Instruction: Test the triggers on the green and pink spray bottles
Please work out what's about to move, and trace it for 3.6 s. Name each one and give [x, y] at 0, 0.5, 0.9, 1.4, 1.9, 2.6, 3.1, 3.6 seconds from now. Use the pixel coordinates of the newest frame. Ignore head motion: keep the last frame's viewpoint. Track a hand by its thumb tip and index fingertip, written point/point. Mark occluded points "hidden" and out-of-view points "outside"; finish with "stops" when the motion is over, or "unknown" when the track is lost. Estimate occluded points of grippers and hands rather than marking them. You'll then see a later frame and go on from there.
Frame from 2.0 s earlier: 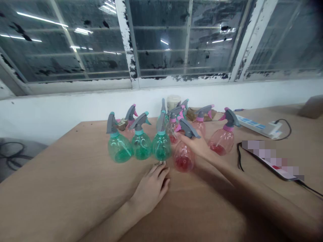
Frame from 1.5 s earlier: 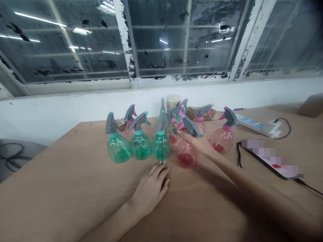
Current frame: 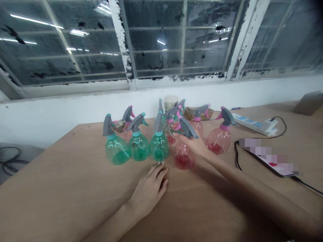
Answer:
pink spray bottle with grey trigger head: [184, 151] [185, 153] [184, 154] [183, 154] [183, 154] [183, 154] [189, 153] [203, 150]
right hand: [176, 134]/[174, 126] [175, 133]/[179, 136] [176, 133]/[177, 135] [175, 135]/[174, 132] [174, 135]/[176, 133] [176, 132]/[177, 134] [189, 130]/[190, 129] [201, 128]/[204, 126]

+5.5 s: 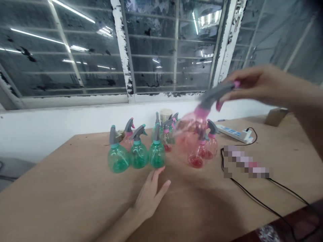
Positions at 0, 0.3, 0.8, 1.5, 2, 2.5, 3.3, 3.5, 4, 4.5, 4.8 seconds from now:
pink spray bottle with grey trigger head: [186, 128] [180, 188] [171, 177] [184, 177] [186, 163] [188, 161] [180, 155] stops
left hand: [166, 182]/[165, 169] [179, 207]/[172, 171] [180, 198]/[165, 166] [180, 199]/[171, 172] [173, 191]/[169, 172] [166, 183]/[167, 172] [166, 185]/[165, 171] [166, 184]/[165, 171] [169, 188]/[167, 174] [169, 189]/[167, 175] [169, 191]/[167, 176]

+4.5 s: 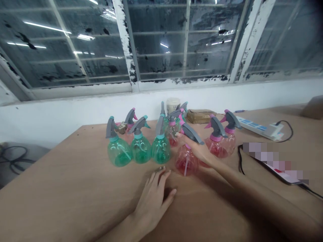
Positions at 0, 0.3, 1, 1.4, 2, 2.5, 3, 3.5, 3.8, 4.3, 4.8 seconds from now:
right hand: [180, 135]/[180, 136] [181, 134]/[179, 132] [180, 136]/[178, 130] [180, 136]/[178, 132] [179, 137]/[182, 141] [180, 138]/[177, 134] [180, 139]/[177, 134] [179, 138]/[183, 141] [178, 140]/[178, 141] [178, 141]/[176, 138] [178, 141]/[178, 140]

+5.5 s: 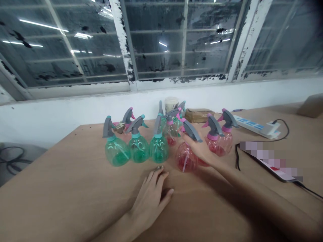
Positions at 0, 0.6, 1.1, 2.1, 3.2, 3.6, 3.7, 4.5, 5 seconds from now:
pink spray bottle with grey trigger head: [211, 143] [222, 145] [220, 147] stops
pink spray bottle with grey trigger head: [187, 153] [196, 141] stops
green spray bottle with grey trigger head: [159, 145] [159, 145] [159, 145] [158, 148] [174, 178] [174, 178] [174, 177] [175, 176] [174, 165]
left hand: [170, 190]/[169, 175] [170, 190]/[168, 175] [170, 190]/[169, 176] [167, 186]/[169, 180] [177, 198]/[167, 168] [176, 198]/[167, 168] [176, 197]/[167, 168] [176, 196]/[167, 167] [168, 185]/[164, 165]
right hand: [182, 133]/[180, 133] [192, 124]/[193, 120] [188, 129]/[197, 117] [150, 142]/[160, 135] [163, 161]/[163, 145] [165, 157]/[164, 146] [165, 156]/[165, 147] [167, 154]/[167, 150] [167, 144]/[167, 136]

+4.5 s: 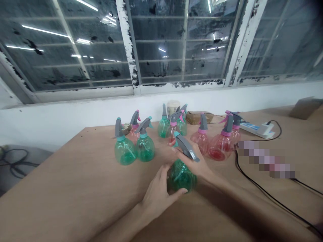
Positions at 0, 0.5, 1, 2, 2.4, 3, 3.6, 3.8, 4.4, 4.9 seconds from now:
green spray bottle with grey trigger head: [182, 171] [180, 161] [179, 158] [179, 159] [179, 159] [178, 159] [182, 162] stops
left hand: [183, 189]/[173, 164] [175, 180]/[170, 162] [169, 176]/[166, 161] [167, 173]/[164, 160] [167, 174]/[164, 162] [168, 175]/[170, 164] [168, 175]/[171, 165] stops
right hand: [174, 150]/[174, 147] [173, 142]/[173, 135] [171, 140]/[172, 133] [171, 140]/[170, 134] [170, 141]/[170, 133] [171, 141]/[171, 134] [171, 142]/[174, 142] [172, 142]/[171, 137] stops

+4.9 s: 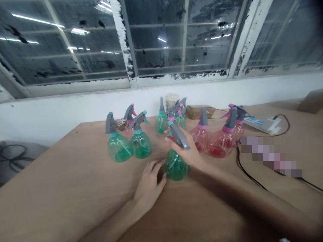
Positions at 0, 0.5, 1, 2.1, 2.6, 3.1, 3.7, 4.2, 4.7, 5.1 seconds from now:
right hand: [167, 141]/[167, 133] [167, 140]/[169, 139] [167, 141]/[165, 133] [167, 140]/[168, 139] [166, 141]/[165, 133] stops

